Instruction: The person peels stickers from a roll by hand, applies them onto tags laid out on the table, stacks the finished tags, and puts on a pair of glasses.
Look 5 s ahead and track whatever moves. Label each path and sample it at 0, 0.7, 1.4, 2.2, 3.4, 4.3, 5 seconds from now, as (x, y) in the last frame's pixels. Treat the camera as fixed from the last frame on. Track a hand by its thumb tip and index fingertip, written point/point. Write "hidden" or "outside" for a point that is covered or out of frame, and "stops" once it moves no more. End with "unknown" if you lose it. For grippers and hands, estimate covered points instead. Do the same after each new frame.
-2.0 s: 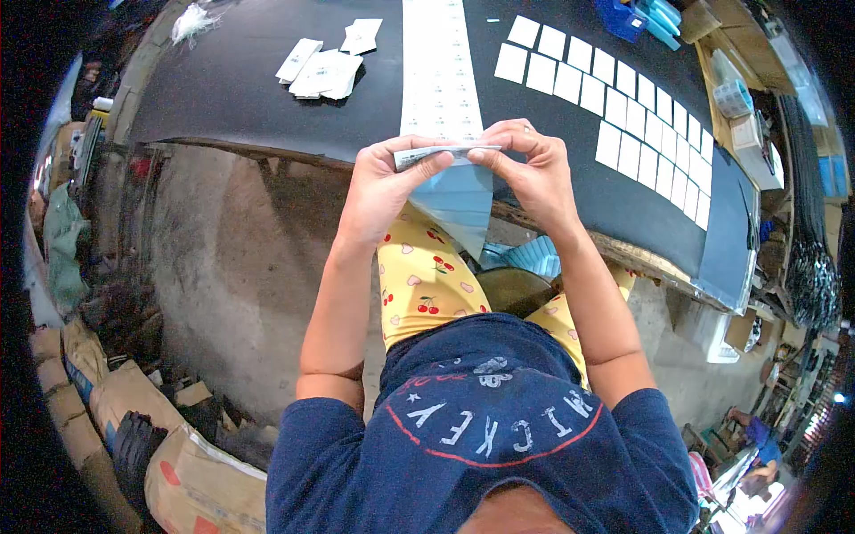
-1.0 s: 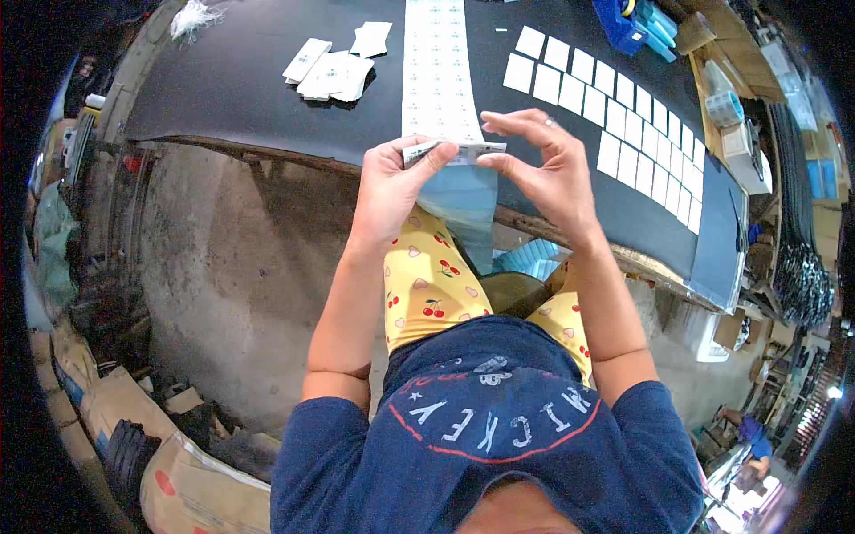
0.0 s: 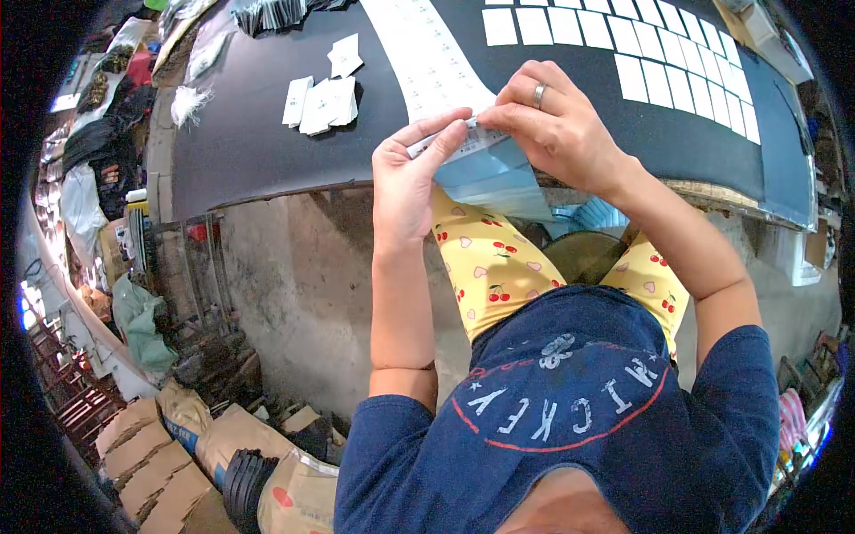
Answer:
long barcode sticker strip with blue backing: (432, 69) (425, 83) (418, 70) (414, 54) (414, 51) (420, 41) (438, 64)
white rectangular tag: (632, 77) (632, 77) (632, 77) (630, 79) (608, 105) stops
small barcode sticker: (489, 120) (493, 131) (633, 79) (630, 79) (609, 106) stops
small barcode sticker: hidden (462, 140) hidden hidden (447, 160) (444, 147) (486, 142)
small barcode sticker: hidden (433, 155) (429, 161) (426, 167) (426, 172) (420, 165) (450, 156)
left hand: (463, 129)/(464, 113) (477, 161)/(461, 115) (455, 165)/(448, 139) (453, 170)/(444, 139) (455, 182)/(437, 133) (453, 167)/(423, 122) (481, 161)/(467, 125)
right hand: (511, 129)/(493, 120) (521, 151)/(499, 132) (635, 70)/(632, 66) (629, 72)/(628, 67) (587, 143)/(614, 96) (587, 146)/(597, 98) (501, 152)/(483, 111)

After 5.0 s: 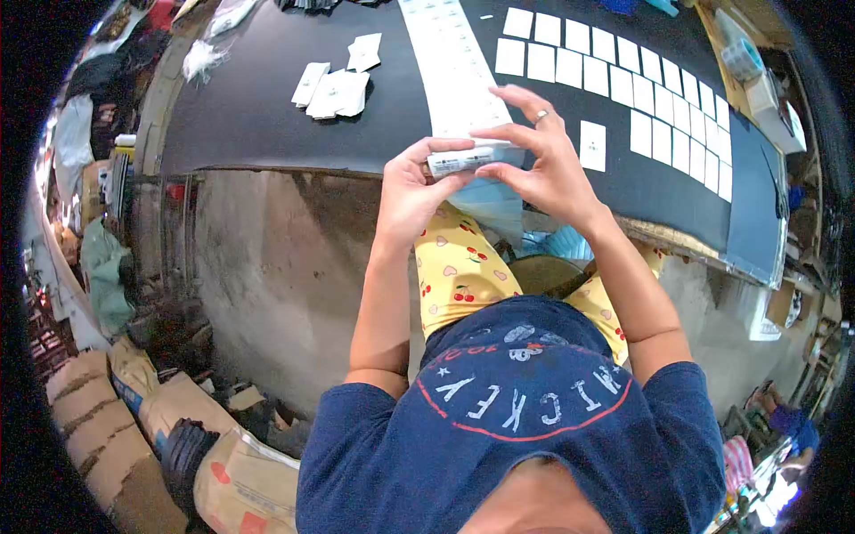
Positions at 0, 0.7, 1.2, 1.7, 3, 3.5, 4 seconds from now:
long barcode sticker strip with blue backing: (454, 83) (434, 83) (420, 77) (408, 81) (403, 83) (418, 78) (419, 72)
small barcode sticker: (478, 159) (463, 139) (463, 130) (460, 136) (512, 60) stops
small barcode sticker: (445, 164) hidden hidden hidden (422, 176) hidden hidden
left hand: (471, 175)/(465, 140) (454, 152)/(455, 136) (447, 143)/(449, 129) (455, 145)/(456, 132) (442, 191)/(437, 146) (434, 186)/(428, 155) (433, 190)/(429, 155)
right hand: (490, 170)/(482, 132) (471, 149)/(472, 137) (469, 140)/(466, 132) (473, 140)/(467, 130) (512, 51)/(515, 46) (508, 52)/(510, 46) (508, 50)/(507, 47)

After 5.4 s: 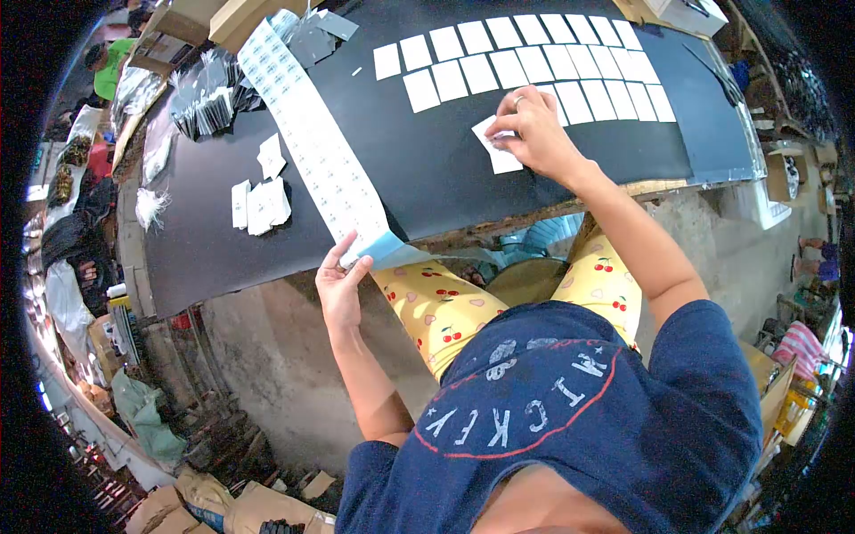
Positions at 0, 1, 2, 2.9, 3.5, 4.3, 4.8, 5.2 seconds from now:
long barcode sticker strip with blue backing: (318, 144) (315, 152) (309, 178) (298, 189) (303, 184) (308, 178) (322, 164) (321, 160)
small barcode sticker: hidden (354, 258) (353, 242) (345, 232) (353, 225) (364, 255) (416, 88) (420, 90)
left hand: (370, 257)/(353, 233) (365, 257)/(342, 225) (364, 246)/(349, 219) (356, 233)/(352, 215) (362, 227)/(360, 213) (322, 232)/(343, 212) (364, 248)/(356, 232) (361, 245)/(353, 228)
right hand: (501, 146)/(494, 133) (483, 190)/(481, 138) (387, 231)/(363, 209) (357, 230)/(343, 232) (365, 223)/(338, 219) (394, 249)/(370, 257) (409, 85)/(411, 80) (414, 87)/(415, 82)

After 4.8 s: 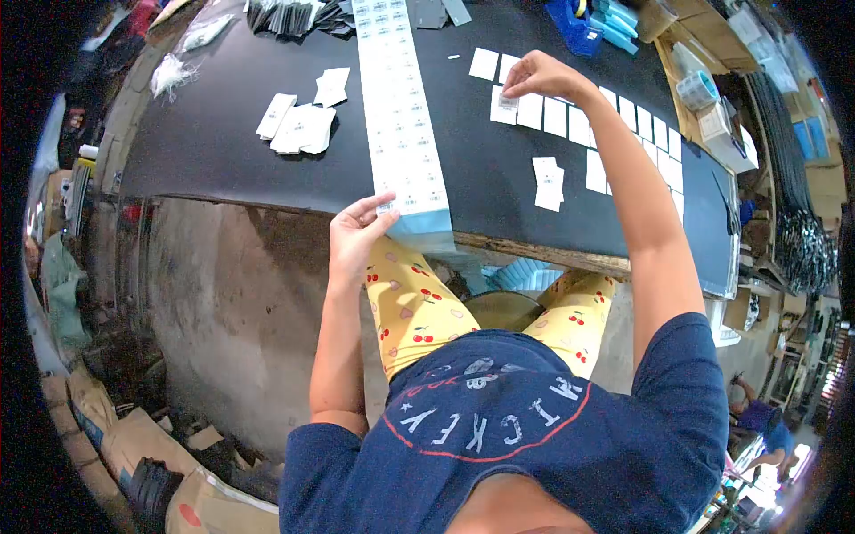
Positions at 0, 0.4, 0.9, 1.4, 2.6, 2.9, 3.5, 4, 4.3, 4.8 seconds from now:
long barcode sticker strip with blue backing: (398, 117) (398, 113) (399, 113) (401, 111) (403, 113) (402, 112) (403, 107) (405, 92) stops
white rectangular tag: (504, 105) (504, 105) (504, 105) (532, 152) (543, 177) stops
small barcode sticker: (508, 101) (505, 104) (505, 104) (535, 151) (548, 178) stops
right hand: (505, 96)/(505, 92) (502, 99)/(503, 96) (500, 100)/(500, 96) (536, 147)/(535, 143) (548, 183)/(550, 169) (547, 189)/(562, 153) (520, 205)/(544, 171) (523, 207)/(547, 172) (520, 210)/(547, 170) (516, 214)/(545, 175)

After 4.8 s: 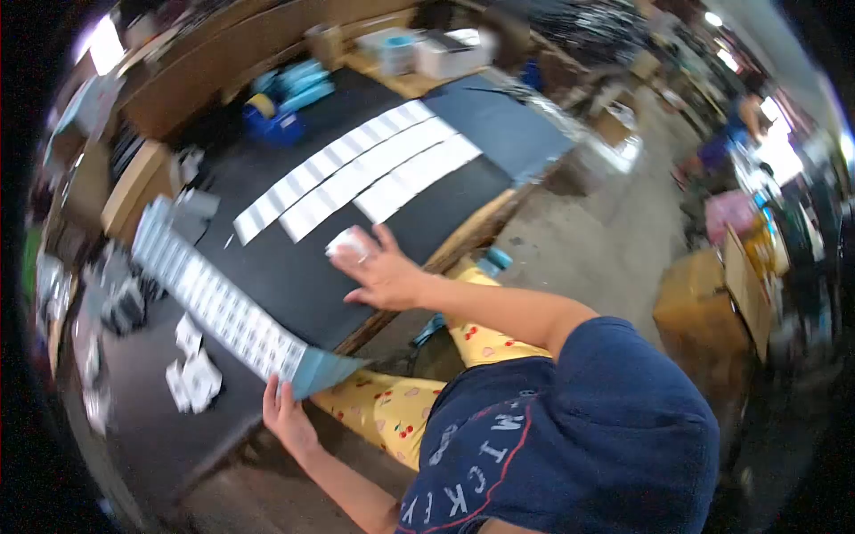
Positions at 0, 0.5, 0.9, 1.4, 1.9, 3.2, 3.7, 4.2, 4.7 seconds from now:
long barcode sticker strip with blue backing: (214, 304) (221, 306) (226, 301) (216, 304) (200, 324) (269, 328) (261, 331) (251, 334) (222, 325)
left hand: (286, 385)/(272, 373) (281, 386)/(269, 374) (282, 386)/(268, 376) (290, 371)/(262, 355) (263, 386)/(227, 365) (306, 358)/(280, 338) (309, 361)/(286, 342) (294, 364)/(271, 346) (277, 365)/(242, 348)
right hand: (349, 300)/(338, 255) (348, 299)/(338, 254) (353, 295)/(348, 244) (347, 301)/(330, 258) (287, 329)/(266, 297) (318, 340)/(298, 330) (312, 343)/(292, 334) (302, 339)/(293, 334) (287, 343)/(283, 334)

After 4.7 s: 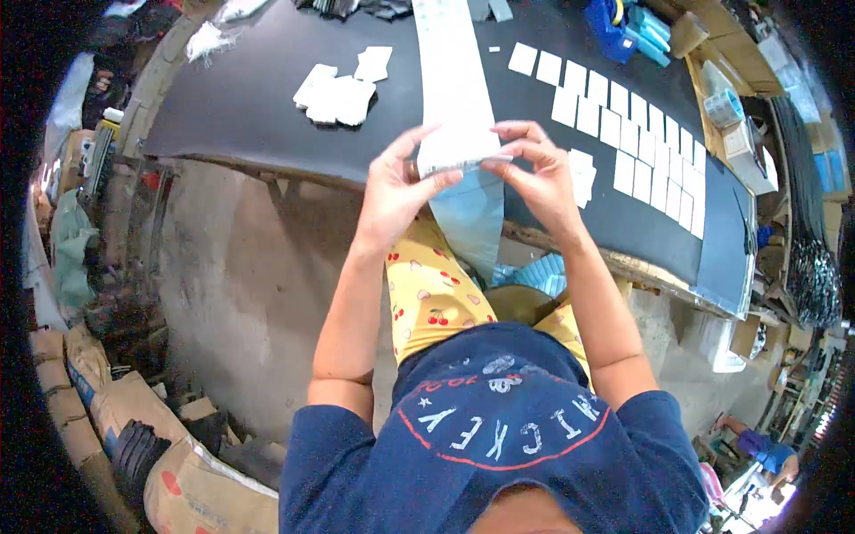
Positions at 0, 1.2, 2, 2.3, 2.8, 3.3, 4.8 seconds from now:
small barcode sticker: hidden hidden hidden (512, 171) (511, 169) (509, 168) (631, 176)
left hand: (458, 173)/(444, 125) (487, 168)/(487, 150) (481, 170)/(484, 162) (487, 171)/(490, 165) (499, 172)/(498, 163) (493, 166)/(495, 160) (454, 187)/(453, 169)
right hand: (486, 171)/(491, 160) (498, 176)/(499, 170) (498, 175)/(498, 170) (512, 180)/(511, 143) (521, 174)/(517, 166) (528, 182)/(516, 167) (633, 170)/(630, 165)

